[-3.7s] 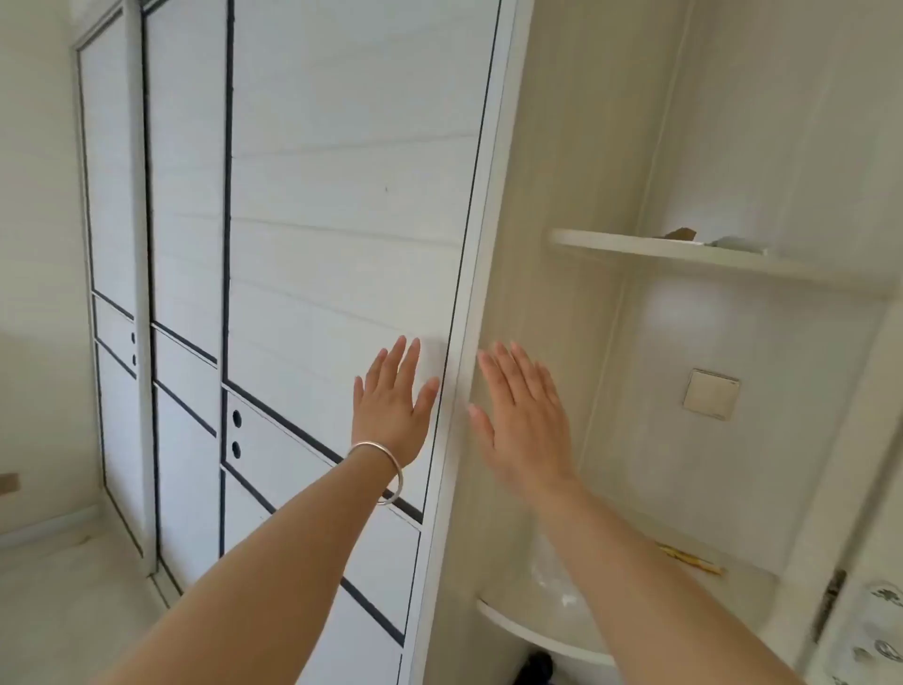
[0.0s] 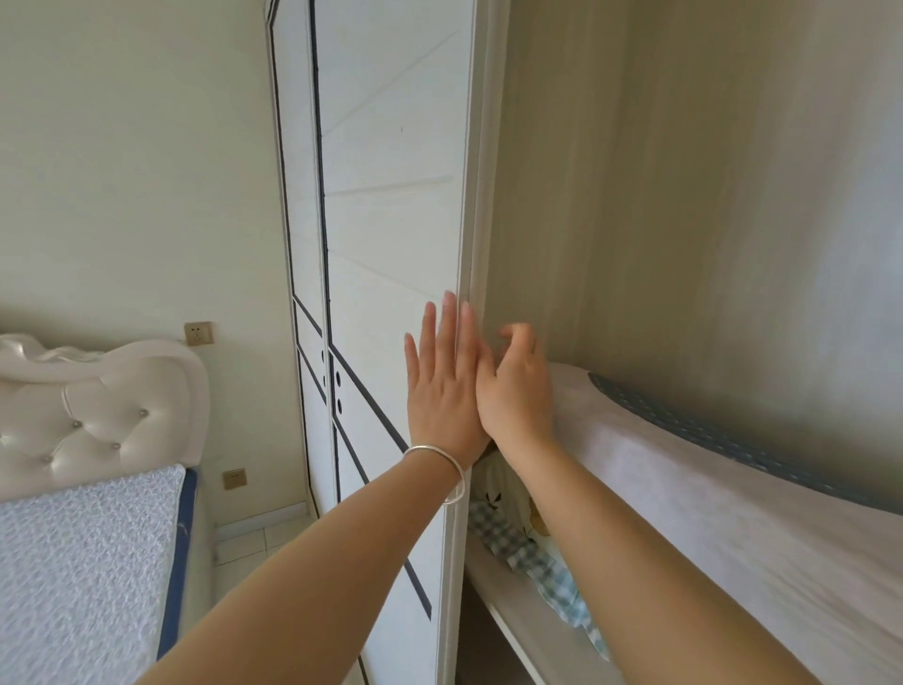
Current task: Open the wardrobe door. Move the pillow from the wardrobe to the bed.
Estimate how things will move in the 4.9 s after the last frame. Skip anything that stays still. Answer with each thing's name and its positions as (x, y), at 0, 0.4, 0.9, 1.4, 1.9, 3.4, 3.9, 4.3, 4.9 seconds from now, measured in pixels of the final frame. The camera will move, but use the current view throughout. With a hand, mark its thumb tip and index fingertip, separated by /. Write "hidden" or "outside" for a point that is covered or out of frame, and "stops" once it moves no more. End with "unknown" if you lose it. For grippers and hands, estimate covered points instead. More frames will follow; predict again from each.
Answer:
white sliding wardrobe door with black trim: (391, 332) (428, 381) stops
pink pillow with gray quilted patch: (720, 508) (720, 508) (759, 506) (732, 512) (695, 517) outside outside outside (27, 415)
right hand: (481, 336)/(502, 328) (677, 442)/(690, 427) (693, 486)/(709, 487) (733, 398)/(762, 385) (751, 380)/(778, 435) outside (497, 680)/(561, 514) (145, 454)/(246, 399) (137, 371)/(182, 359)

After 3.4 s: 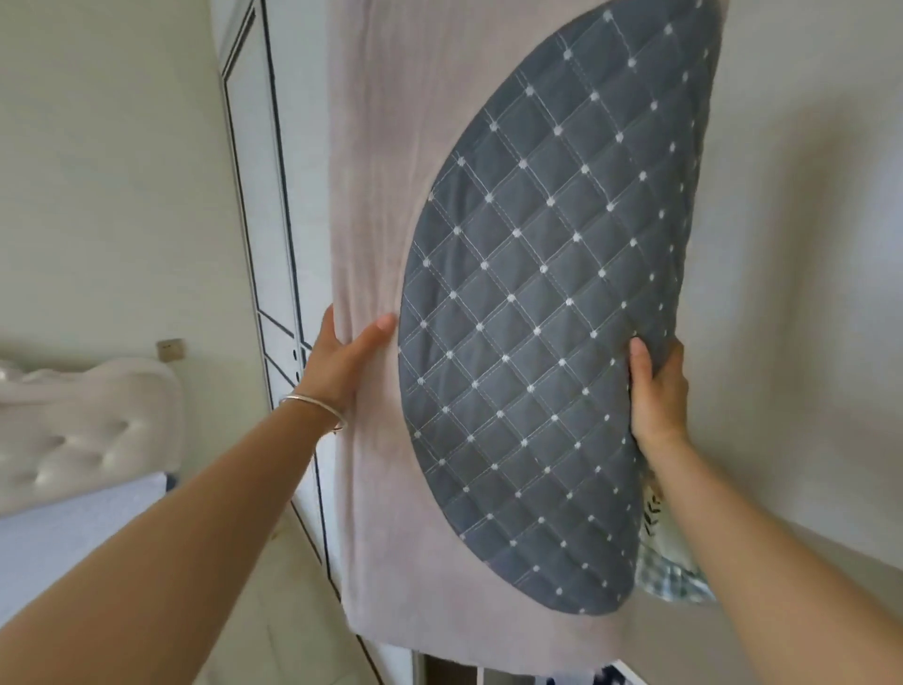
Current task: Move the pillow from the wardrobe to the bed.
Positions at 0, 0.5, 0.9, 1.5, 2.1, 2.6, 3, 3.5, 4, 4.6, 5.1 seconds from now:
pink pillow with gray quilted patch: (508, 318) (269, 380) (130, 377) (101, 385) (79, 393) outside outside outside outside outside outside
left hand: (395, 319)/(372, 298) (97, 406)/(100, 396) outside outside outside outside outside outside outside outside outside
right hand: (638, 340)/(651, 325) (408, 363)/(438, 344) (241, 360)/(280, 342) (173, 354)/(199, 348) (123, 354)/(140, 360) (18, 370)/(33, 376) outside outside outside outside outside

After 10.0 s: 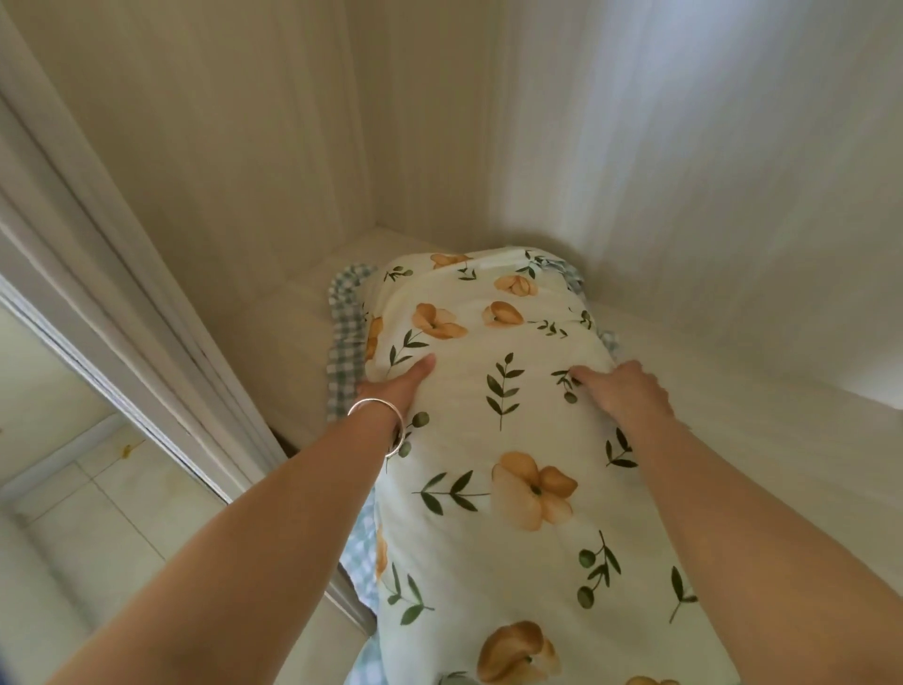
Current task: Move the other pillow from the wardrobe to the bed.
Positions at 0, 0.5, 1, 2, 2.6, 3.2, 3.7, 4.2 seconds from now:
floral pillow with blue gingham ruffle: (508, 452) (506, 451) (568, 591) hidden outside outside outside outside
left hand: (436, 354)/(374, 379) (437, 355)/(409, 380) (434, 466)/(406, 471) unknown
right hand: (569, 368)/(619, 375) (574, 366)/(597, 399) (680, 442)/(676, 494) outside/(166, 582) outside outside outside outside

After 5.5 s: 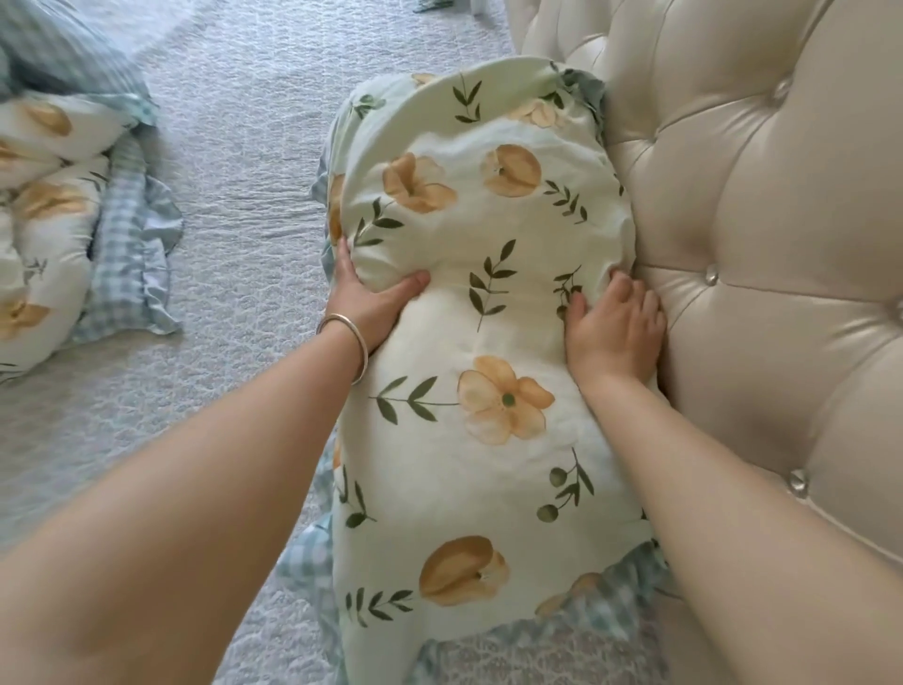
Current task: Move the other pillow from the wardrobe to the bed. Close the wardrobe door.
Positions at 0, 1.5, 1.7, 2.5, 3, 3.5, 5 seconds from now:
floral pillow with blue gingham ruffle: (483, 339) (111, 599) (111, 599) (111, 599) (111, 599) hidden hidden

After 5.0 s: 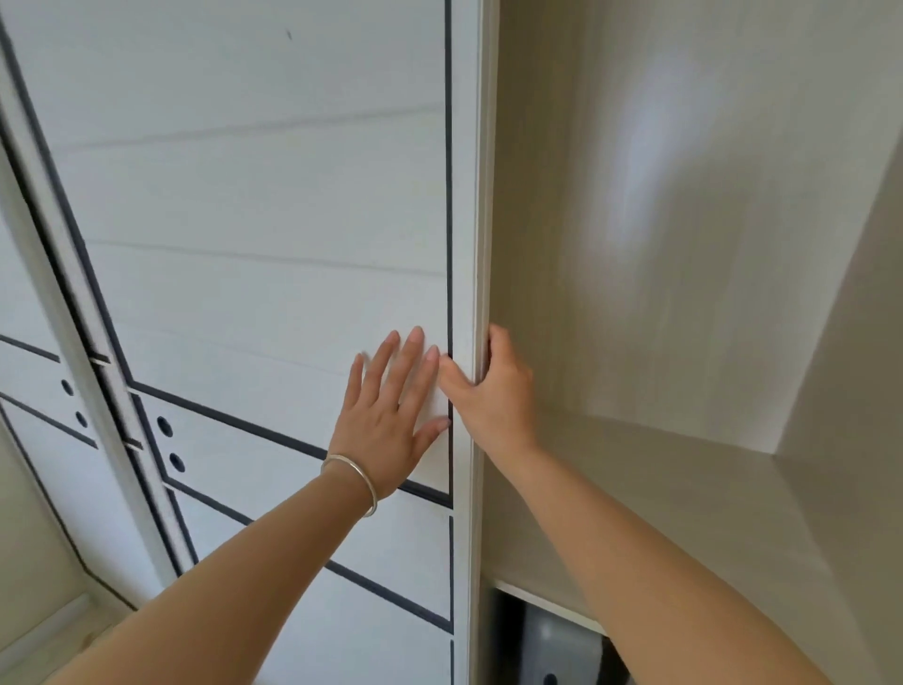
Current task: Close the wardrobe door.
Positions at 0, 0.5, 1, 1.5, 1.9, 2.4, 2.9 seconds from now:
white sliding wardrobe door with black trim: (282, 325) (363, 339) (450, 385) (545, 419) (587, 437) (637, 447) (654, 452)
left hand: (444, 408)/(427, 340) (583, 444)/(569, 365) (763, 489)/(755, 399) outside outside outside outside
right hand: (436, 351)/(466, 339) (588, 377)/(609, 347) (781, 408)/(809, 354) outside outside outside outside

